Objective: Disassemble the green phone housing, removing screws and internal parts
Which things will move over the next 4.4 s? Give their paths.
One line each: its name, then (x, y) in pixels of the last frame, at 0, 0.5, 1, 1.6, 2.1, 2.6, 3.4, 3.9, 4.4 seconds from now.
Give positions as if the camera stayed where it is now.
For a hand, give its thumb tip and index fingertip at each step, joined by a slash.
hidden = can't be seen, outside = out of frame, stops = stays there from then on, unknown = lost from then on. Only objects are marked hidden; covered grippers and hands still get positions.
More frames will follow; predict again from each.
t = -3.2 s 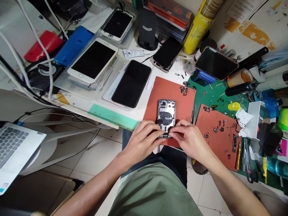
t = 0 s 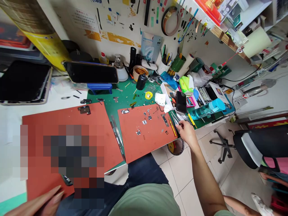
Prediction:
silver screwdriver with red cap: (176, 122) (175, 121) (178, 120) outside outside outside outside outside outside
right hand: (175, 125)/(179, 121) (175, 124)/(178, 121) (179, 124)/(179, 126) (107, 184)/(103, 177) (87, 186)/(63, 188) (82, 186)/(74, 186) (70, 190)/(67, 186) (78, 193)/(59, 199) (66, 194)/(67, 204)

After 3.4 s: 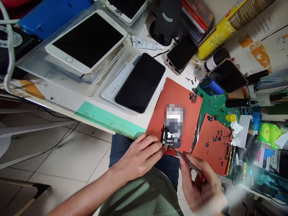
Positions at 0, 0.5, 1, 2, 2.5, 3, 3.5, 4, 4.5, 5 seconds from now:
silver screwdriver with red cap: (190, 164) (183, 157) (182, 156) (202, 165) (209, 152) (225, 174) (235, 180) (238, 183) (244, 186) (236, 164)
left hand: (161, 150)/(166, 151) (162, 149)/(168, 150) (162, 149)/(167, 149) (160, 150)/(167, 147) (160, 149)/(174, 148) (212, 160)/(211, 157) (221, 157)/(218, 159) (218, 151)/(215, 153) (217, 152)/(216, 152) (193, 150)/(199, 153)
right hand: (183, 158)/(187, 156) (180, 161)/(182, 161) (181, 158)/(182, 168) (191, 159)/(194, 161) (205, 155)/(205, 149) (216, 177)/(217, 170) (224, 181)/(226, 176) (224, 181)/(227, 177) (229, 186)/(231, 181) (219, 168)/(225, 159)

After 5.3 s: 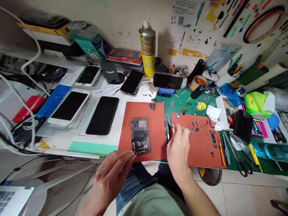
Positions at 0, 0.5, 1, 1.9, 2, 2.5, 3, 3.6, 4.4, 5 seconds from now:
silver screwdriver with red cap: (173, 127) (164, 121) (154, 125) stops
left hand: (130, 157)/(135, 156) (125, 158)/(129, 157) (130, 156)/(132, 151) (137, 157)/(138, 147) (138, 157)/(138, 147) (138, 157)/(138, 148) (138, 157)/(138, 148) (137, 157)/(139, 151) stops
right hand: (176, 132)/(174, 125) (168, 126)/(166, 126) (154, 135)/(155, 135) (149, 146)/(146, 151) stops

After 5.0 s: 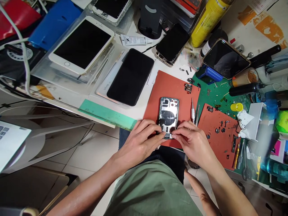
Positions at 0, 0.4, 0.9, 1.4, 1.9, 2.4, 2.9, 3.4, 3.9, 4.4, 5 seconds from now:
left hand: (163, 138)/(168, 135) (161, 139)/(168, 135) (159, 142)/(167, 140) (159, 143)/(168, 141) (161, 142)/(167, 140) (160, 146)/(168, 141) (169, 148)/(172, 138) (169, 147)/(172, 136) (167, 146)/(172, 139) (165, 144)/(173, 139) (162, 141)/(170, 138)
right hand: (176, 133)/(170, 137) (176, 132)/(171, 136) (176, 132)/(171, 137) (176, 132)/(170, 137) (177, 132)/(171, 138) (177, 133)/(170, 138) (176, 133)/(170, 138) (184, 132)/(178, 129) (177, 133)/(174, 136) (176, 133)/(173, 138) (177, 133)/(173, 140)

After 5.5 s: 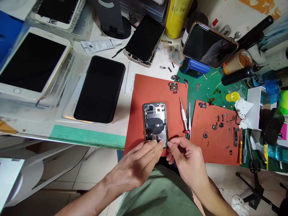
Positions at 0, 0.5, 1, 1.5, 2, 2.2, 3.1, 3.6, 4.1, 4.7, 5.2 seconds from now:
left hand: (152, 155)/(162, 148) (155, 155)/(163, 148) (158, 159)/(161, 148) (158, 157)/(162, 147) (157, 156)/(162, 147) (157, 157)/(163, 147) (157, 164)/(162, 150) (156, 159)/(165, 146) (159, 160)/(170, 148) (157, 160)/(165, 147) (156, 160)/(162, 146)
right hand: (169, 141)/(167, 148) (166, 142)/(168, 148) (166, 143)/(168, 149) (165, 143)/(168, 147) (166, 142)/(167, 147) (166, 143)/(167, 148) (164, 144)/(168, 149) (167, 140)/(167, 146) (171, 144)/(165, 140) (204, 141)/(200, 139) (205, 135)/(207, 137)

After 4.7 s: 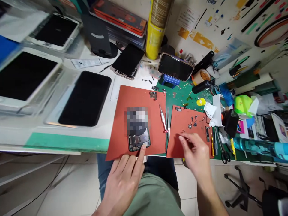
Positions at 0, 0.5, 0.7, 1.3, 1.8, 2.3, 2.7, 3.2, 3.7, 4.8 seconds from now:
small black and silver phone component: (183, 134) (183, 134) (183, 133) (131, 146) (130, 146) (130, 146) (131, 144) (182, 136) (185, 140) (179, 135)
left hand: (139, 160)/(145, 145) (139, 162)/(144, 146) (136, 164)/(144, 147) (139, 164)/(143, 155) (137, 165)/(143, 158) (137, 165)/(143, 158) (138, 164)/(143, 155) (140, 159)/(145, 145) (140, 158)/(148, 145) (138, 160)/(144, 147)
right hand: (179, 137)/(177, 138) (182, 134)/(185, 137) (181, 135)/(186, 137) (128, 145)/(134, 147) (129, 144)/(132, 149) (129, 144)/(131, 148) (130, 144)/(131, 147) (183, 134)/(181, 138) (186, 137)/(184, 142) (152, 152)/(148, 146)

